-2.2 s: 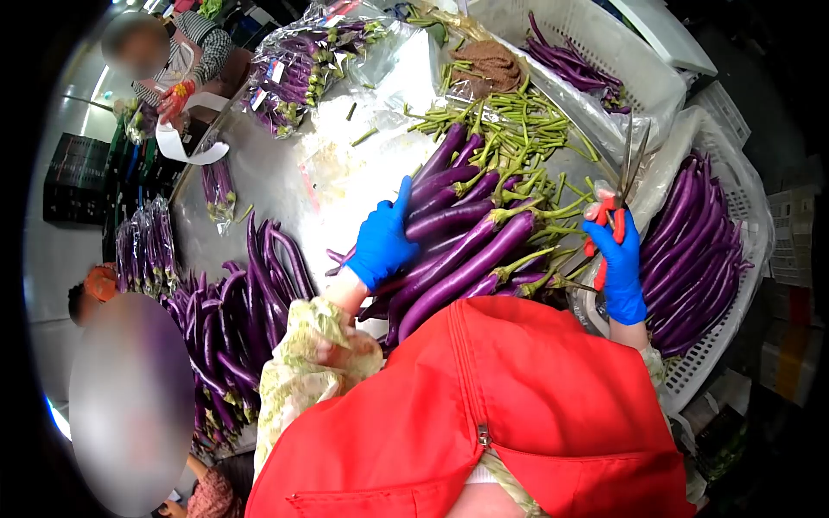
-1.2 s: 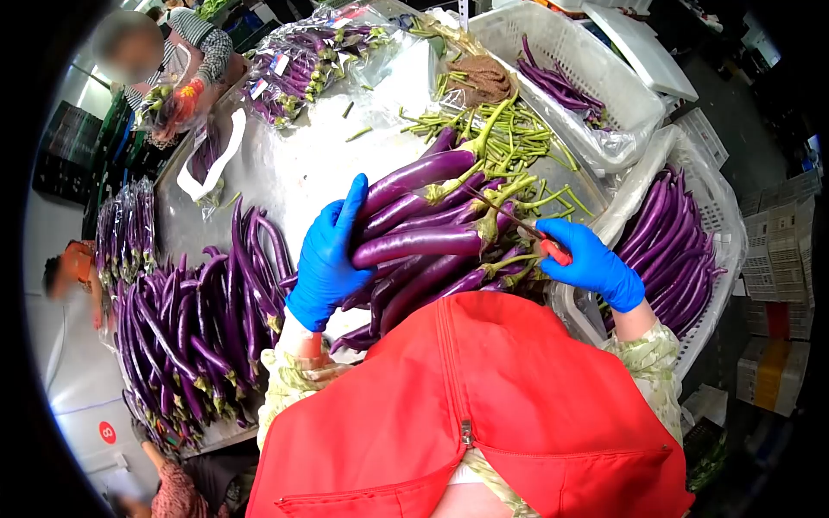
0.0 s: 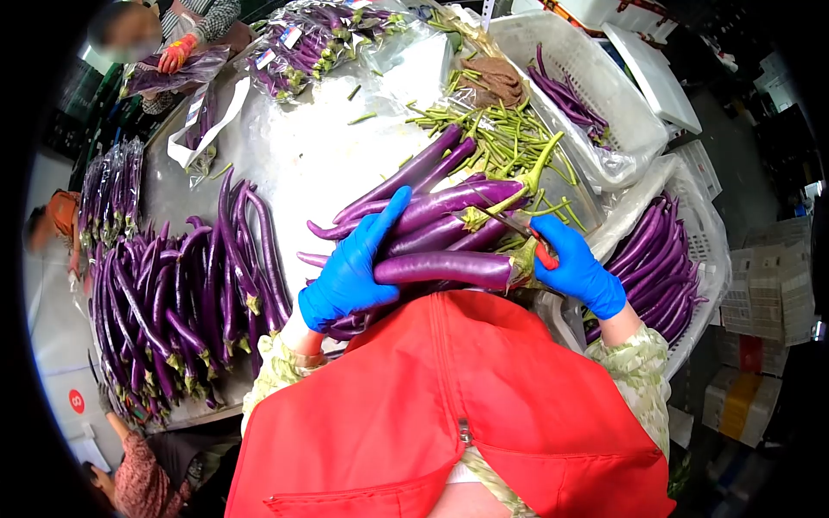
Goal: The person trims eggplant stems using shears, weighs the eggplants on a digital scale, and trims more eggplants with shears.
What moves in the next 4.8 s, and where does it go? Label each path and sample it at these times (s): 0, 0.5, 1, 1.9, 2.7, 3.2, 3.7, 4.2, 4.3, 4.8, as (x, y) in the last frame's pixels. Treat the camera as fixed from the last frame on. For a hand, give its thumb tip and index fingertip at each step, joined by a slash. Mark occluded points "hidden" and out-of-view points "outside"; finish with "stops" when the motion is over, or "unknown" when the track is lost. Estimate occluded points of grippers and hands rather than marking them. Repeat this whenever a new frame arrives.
red-handled shears: (527, 232) (531, 235) (564, 209) (556, 212) (554, 197) (577, 213) (584, 249) (566, 223) (574, 224) (565, 227)
bunch of purple eggplants: (427, 234) (434, 234) (409, 220) (394, 238) (98, 320) hidden hidden hidden hidden hidden
bunch of purple eggplants: (405, 281) (405, 281) (405, 281) (405, 281) (405, 281) (405, 281) (454, 246) (447, 237) (436, 241) (445, 236)
left hand: (396, 284)/(404, 194) (404, 280)/(413, 194) (373, 277)/(375, 186) (379, 276)/(367, 188) (101, 265)/(97, 269) (89, 263)/(91, 250) (443, 269)/(442, 207) (459, 254)/(448, 228) (448, 257)/(437, 231) (456, 254)/(455, 204)
right hand: (536, 263)/(527, 223) (535, 262)/(526, 222) (566, 247)/(562, 209) (553, 235)/(552, 201) (544, 228)/(540, 198) (558, 247)/(562, 215) (561, 275)/(571, 241) (548, 246)/(554, 218) (555, 248)/(562, 219) (548, 250)/(553, 223)

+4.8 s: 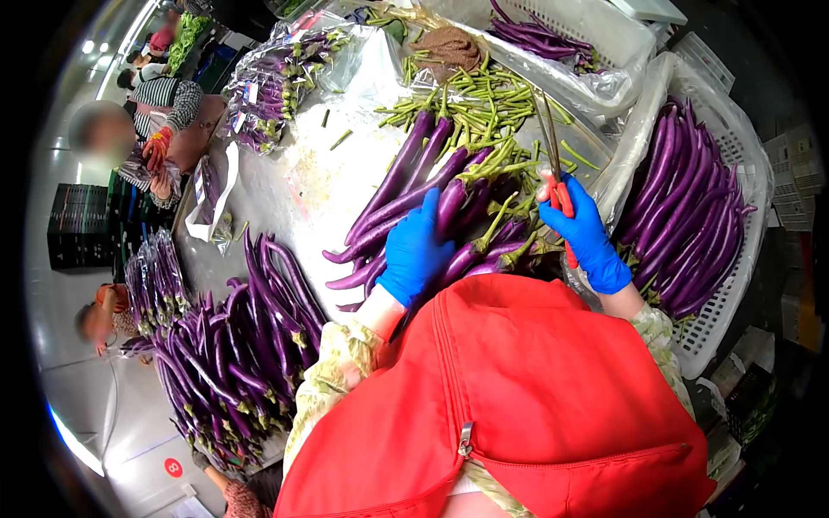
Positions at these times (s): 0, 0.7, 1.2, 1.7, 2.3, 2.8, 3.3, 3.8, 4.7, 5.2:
red-handled shears: (556, 177) (549, 175) (555, 171) (489, 172) (485, 184) (485, 188) (485, 189) (517, 144) (561, 192) (573, 217)
bunch of purple eggplants: (440, 227) (470, 217) (446, 208) (372, 225) (392, 230) (352, 250) (353, 264) (149, 345) hidden hidden
bunch of purple eggplants: hidden hidden hidden hidden hidden hidden hidden hidden (392, 306) (429, 280)
left hand: (454, 242)/(434, 194) (475, 243)/(460, 179) (462, 217)/(449, 172) (396, 239)/(366, 177) (417, 251)/(384, 192) (364, 272)/(354, 214) (366, 285)/(363, 221) (132, 368)/(135, 358) (337, 303)/(308, 254) (448, 300)/(455, 245)
right hand: (544, 210)/(542, 177) (540, 207)/(537, 178) (543, 204)/(542, 171) (503, 208)/(492, 163) (501, 209)/(489, 181) (501, 217)/(481, 183) (501, 211)/(481, 183) (516, 169)/(510, 141) (545, 222)/(543, 187) (553, 249)/(554, 212)

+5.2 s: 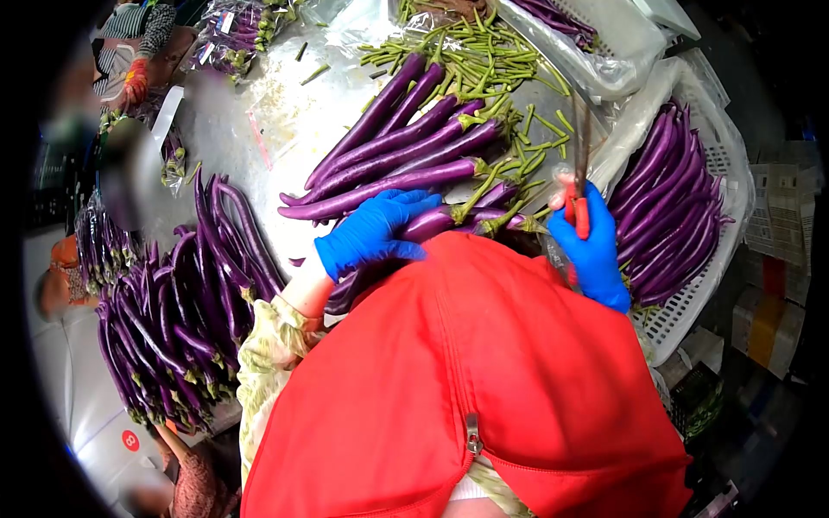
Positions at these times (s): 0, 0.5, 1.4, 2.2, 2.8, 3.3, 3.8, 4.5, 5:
red-handled shears: (579, 188) (515, 200) (562, 183) (525, 120) (513, 158) (518, 181) (559, 169) (542, 170) (556, 123)
bunch of purple eggplants: (408, 236) (422, 221) (451, 198) (446, 184) (347, 194) (375, 212) (353, 206) (396, 217) (97, 284)
left hand: (426, 260)/(439, 199) (437, 224)/(447, 193) (474, 190)/(469, 165) (490, 203)/(480, 126) (397, 197)/(398, 138) (426, 234)/(441, 146) (390, 222)/(412, 149) (429, 253)/(467, 204) (97, 242)/(87, 213)
right hand: (553, 218)/(559, 179) (506, 239)/(507, 222) (531, 198)/(540, 186) (507, 149)/(508, 126) (533, 196)/(514, 155) (532, 217)/(501, 189) (568, 199)/(559, 166) (556, 188)/(540, 159) (553, 154)/(550, 127)

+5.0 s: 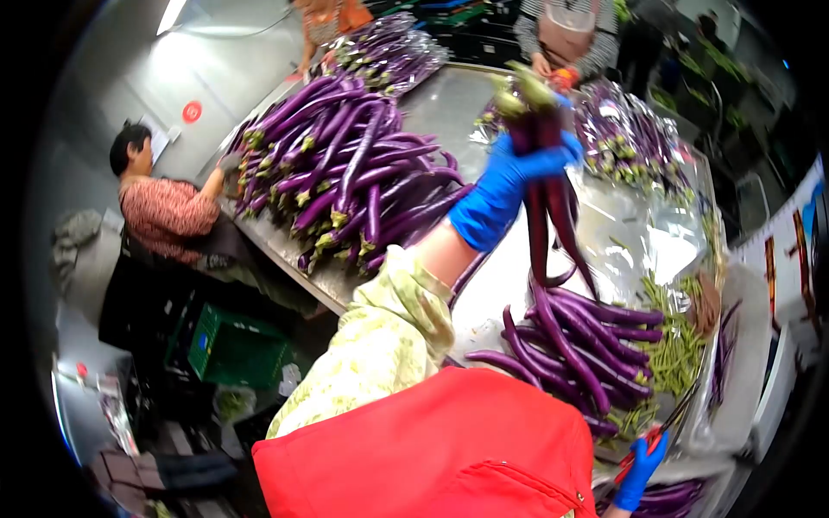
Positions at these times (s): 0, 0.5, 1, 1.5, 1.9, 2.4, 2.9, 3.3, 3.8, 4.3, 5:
red-handled shears: (661, 430) (654, 410) (645, 431) (643, 473) (594, 456) (622, 451) (695, 402) (675, 417) (642, 415) (633, 414) (636, 402)
bunch of purple eggplants: (544, 175) (300, 104) hidden hidden hidden hidden hidden hidden hidden hidden hidden
bunch of purple eggplants: hidden hidden hidden (586, 419) (583, 427) (588, 426) (616, 395) (619, 360) (601, 385) (570, 366) (276, 81)
left hand: (561, 159)/(561, 125) (292, 108)/(282, 107) (300, 112)/(308, 115) (559, 396)/(593, 390) (571, 429)/(598, 414) (578, 430)/(604, 416) (610, 408)/(630, 391) (621, 368)/(636, 357) (603, 397)/(610, 399) (582, 377)/(588, 378) (248, 76)/(257, 74)
right hand: (641, 442)/(656, 428) (638, 424)/(653, 405) (630, 440)/(646, 426) (620, 471)/(633, 464) (573, 462)/(582, 458) (602, 450)/(610, 449) (670, 403)/(686, 385) (649, 425)/(667, 404) (627, 433)/(641, 411) (625, 430)/(639, 411) (622, 416)/(630, 402)

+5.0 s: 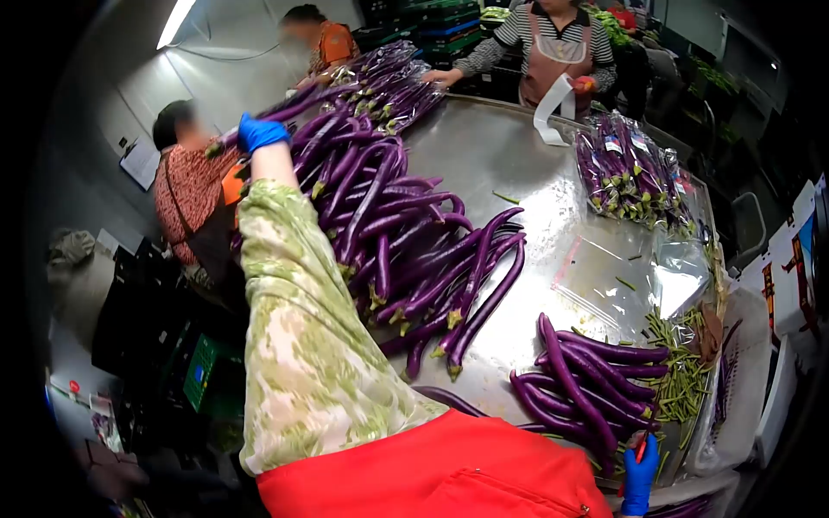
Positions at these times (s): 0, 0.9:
red-handled shears: (645, 436) (653, 460)
left hand: (248, 109)/(258, 107) (476, 172)/(485, 150)
right hand: (631, 451)/(639, 437) (635, 469)/(655, 454)

